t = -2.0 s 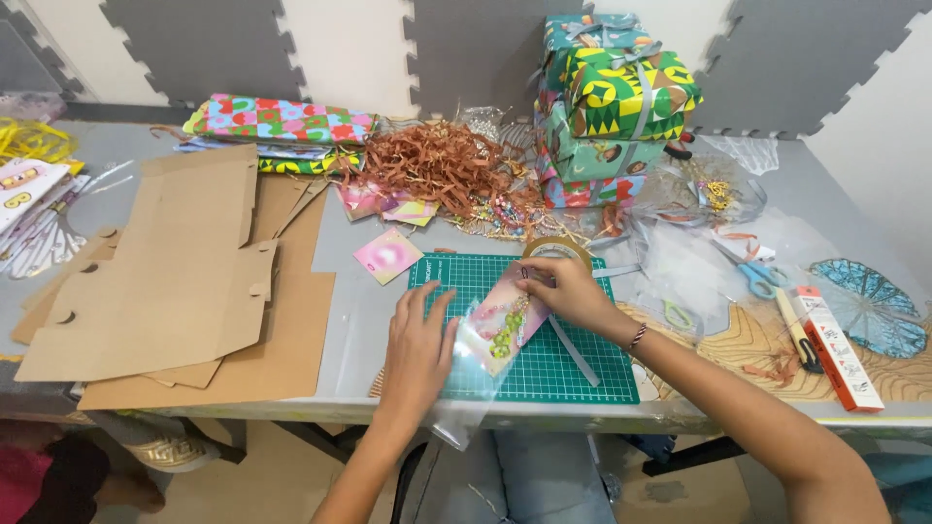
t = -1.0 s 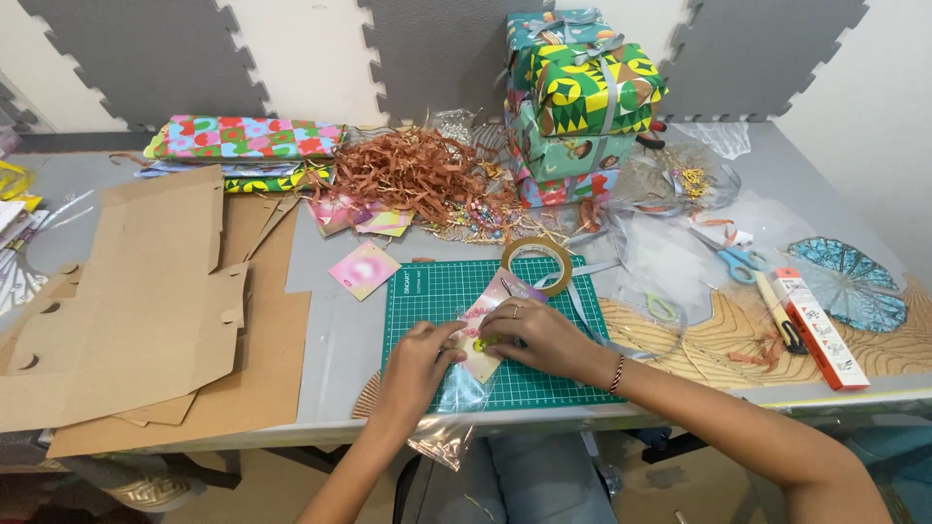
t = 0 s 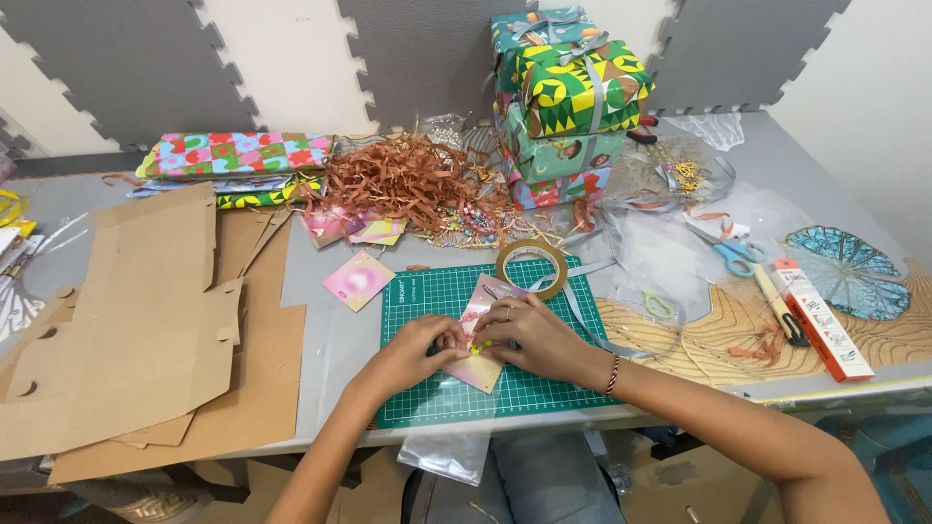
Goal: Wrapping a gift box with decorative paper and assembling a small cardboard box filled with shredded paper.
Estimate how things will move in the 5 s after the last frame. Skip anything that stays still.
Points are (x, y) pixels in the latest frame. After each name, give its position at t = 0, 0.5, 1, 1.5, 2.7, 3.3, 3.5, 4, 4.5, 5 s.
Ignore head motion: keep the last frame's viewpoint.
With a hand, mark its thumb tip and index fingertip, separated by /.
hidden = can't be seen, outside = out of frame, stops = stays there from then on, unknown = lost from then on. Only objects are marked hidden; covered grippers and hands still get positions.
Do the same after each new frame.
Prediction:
beaded charm on pink card in clear sleeve: (482, 335) (482, 336) (485, 336) (478, 337) (458, 364) (456, 382) (449, 374) (461, 365) (464, 366) (454, 364)
left hand: (463, 356)/(464, 346) (470, 348)/(468, 344) (471, 360)/(469, 355) (469, 347)/(469, 343) (440, 330)/(437, 329) (446, 337)/(439, 319) (438, 320)/(441, 307) (474, 381)/(467, 376) (471, 380)/(466, 378) (412, 330)/(407, 342)
right hand: (484, 355)/(476, 344) (491, 333)/(472, 330) (506, 345)/(499, 341) (492, 357)/(488, 353) (476, 312)/(473, 309) (468, 326)/(462, 324) (485, 343)/(473, 331) (483, 358)/(474, 357) (487, 360)/(476, 357) (486, 299)/(481, 299)

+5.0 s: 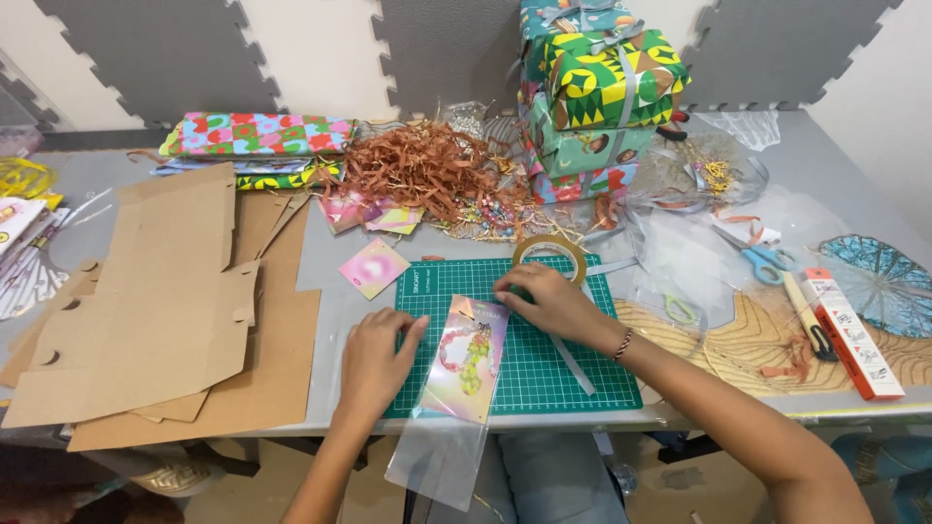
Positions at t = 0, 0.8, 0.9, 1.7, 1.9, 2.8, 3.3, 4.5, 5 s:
beaded charm on pink card in clear sleeve: (465, 360) (453, 370) (451, 373) (451, 410) (452, 413) (456, 439) (467, 429) (492, 408) (513, 406)
left hand: (424, 324)/(418, 335) (438, 359)/(435, 363) (434, 360)/(433, 346) (441, 363)/(445, 344) (444, 382)/(445, 345) (447, 396)/(447, 353) (470, 411)/(467, 346) (470, 353)/(486, 349) (479, 360)/(490, 353)
right hand: (500, 296)/(495, 295) (480, 311)/(472, 305) (476, 311)/(469, 304) (443, 355)/(447, 346) (442, 351)/(447, 350) (460, 405)/(443, 391) (478, 375)/(467, 371) (520, 352)/(498, 326) (532, 355)/(544, 353)

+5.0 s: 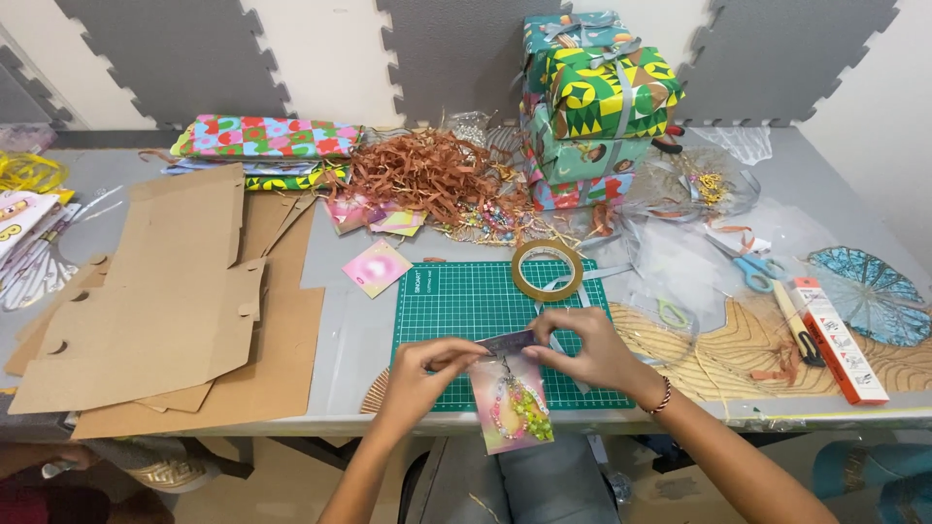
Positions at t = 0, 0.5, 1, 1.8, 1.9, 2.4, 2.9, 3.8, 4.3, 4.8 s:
beaded charm on pink card in clear sleeve: (510, 396) (500, 401) (494, 312) (483, 293) (489, 288) (489, 288) hidden hidden hidden hidden
brown cardboard box blank: (281, 348) (281, 348) (281, 348) (269, 334) (272, 329) (236, 338) (430, 397) (455, 343) (464, 329) (467, 333)
left hand: (478, 356)/(488, 349) (435, 358)/(418, 311) (249, 334)/(248, 317) (289, 377)/(286, 358) (261, 374)/(269, 341) (182, 366)/(180, 306) outside/(428, 516) (459, 420)/(455, 409) (479, 436)/(497, 394) (493, 443)/(508, 393)
right hand: (529, 351)/(540, 350) (528, 353)/(516, 342) (524, 274)/(519, 263) (460, 316)/(447, 301) (445, 327)/(430, 316) (302, 303)/(287, 310) (497, 389)/(487, 381) (523, 439)/(515, 441) (508, 438)/(499, 428) (500, 431)/(504, 429)

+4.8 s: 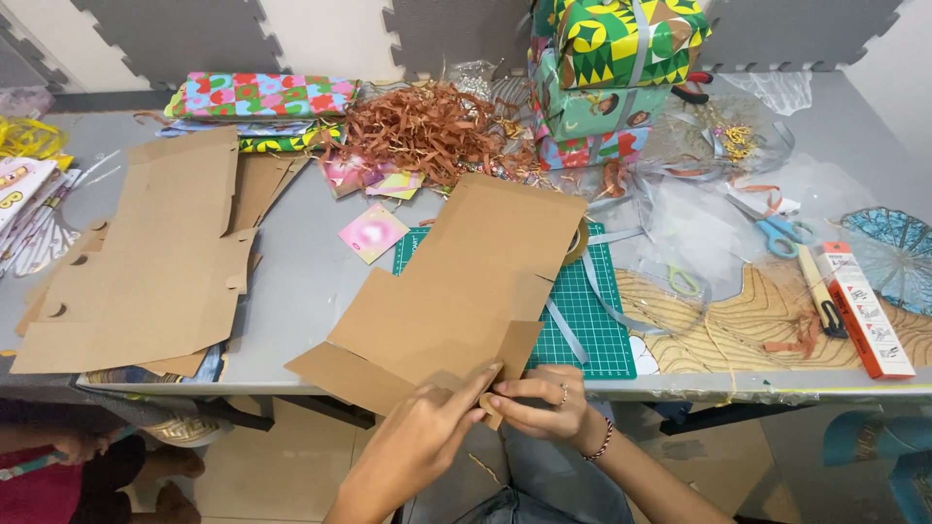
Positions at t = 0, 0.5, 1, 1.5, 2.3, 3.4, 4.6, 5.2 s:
brown cardboard box blank: (451, 303) (455, 305) (452, 300) (439, 291) (433, 282) (444, 282) stops
left hand: (480, 413)/(498, 364) (477, 422)/(494, 354) (484, 427)/(490, 355) (484, 399)/(492, 340) (418, 380)/(393, 403) (482, 342)/(466, 365) (468, 353)/(476, 354) (476, 350)/(481, 353)
right hand: (489, 401)/(492, 400) (485, 415)/(481, 408) (487, 413)/(479, 405) (483, 388)/(476, 382) (495, 359)/(490, 354) (482, 373)/(484, 369) (488, 369)/(488, 361) (501, 367)/(496, 366)

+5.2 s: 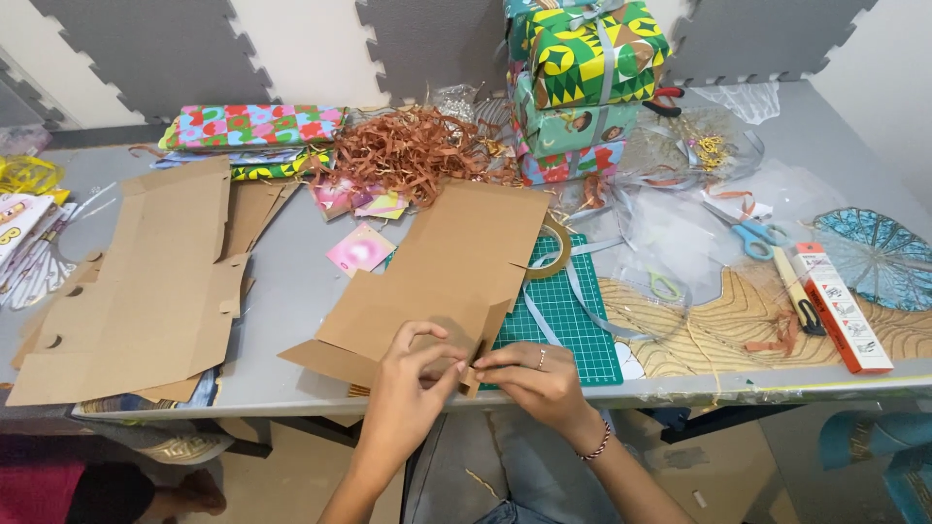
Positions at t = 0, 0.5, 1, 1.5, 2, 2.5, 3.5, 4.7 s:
brown cardboard box blank: (430, 291) (420, 291) (408, 294) (416, 284) (416, 283) (417, 288) (428, 296) (428, 306)
left hand: (460, 361)/(466, 364) (449, 359)/(459, 365) (444, 367)/(449, 354) (448, 365)/(477, 332) (458, 327)/(476, 340) (469, 324)/(477, 313) (457, 342)/(468, 331) (477, 356)/(490, 354)
right hand: (484, 376)/(479, 376) (477, 359)/(473, 369) (501, 334)/(485, 323) (493, 266)/(487, 272) (473, 305)/(461, 298) (491, 344)/(488, 331) (496, 362)/(492, 353) (502, 365)/(490, 356)

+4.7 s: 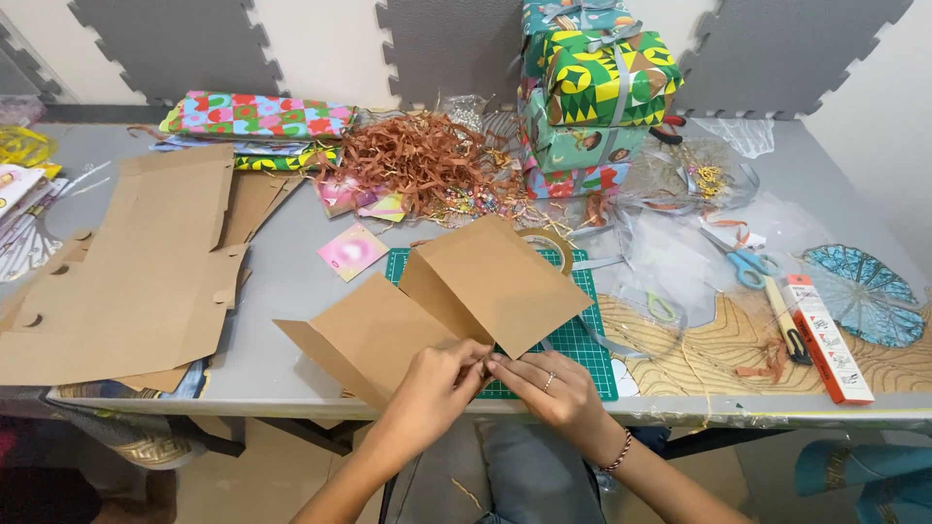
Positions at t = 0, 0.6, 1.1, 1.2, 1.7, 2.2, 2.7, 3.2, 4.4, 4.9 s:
brown cardboard box blank: (434, 311) (439, 309) (457, 323) (455, 310) (444, 286) (458, 304) (457, 311) (446, 312) (444, 319) (441, 322)
left hand: (480, 365)/(492, 364) (465, 385)/(484, 377) (385, 355)/(402, 341) (351, 365)/(374, 351) (349, 437)/(410, 386) (427, 411)/(446, 385) (470, 400)/(472, 377) (483, 359)/(483, 353) (501, 397)/(535, 379) (519, 400)/(533, 370)
right hand: (504, 375)/(495, 365) (496, 370)/(492, 372) (509, 354)/(507, 363) (515, 332)/(514, 343) (529, 273)/(502, 259) (465, 450)/(465, 448) (485, 424)/(482, 433) (512, 441)/(513, 439) (535, 395)/(541, 393) (535, 381)/(537, 382)

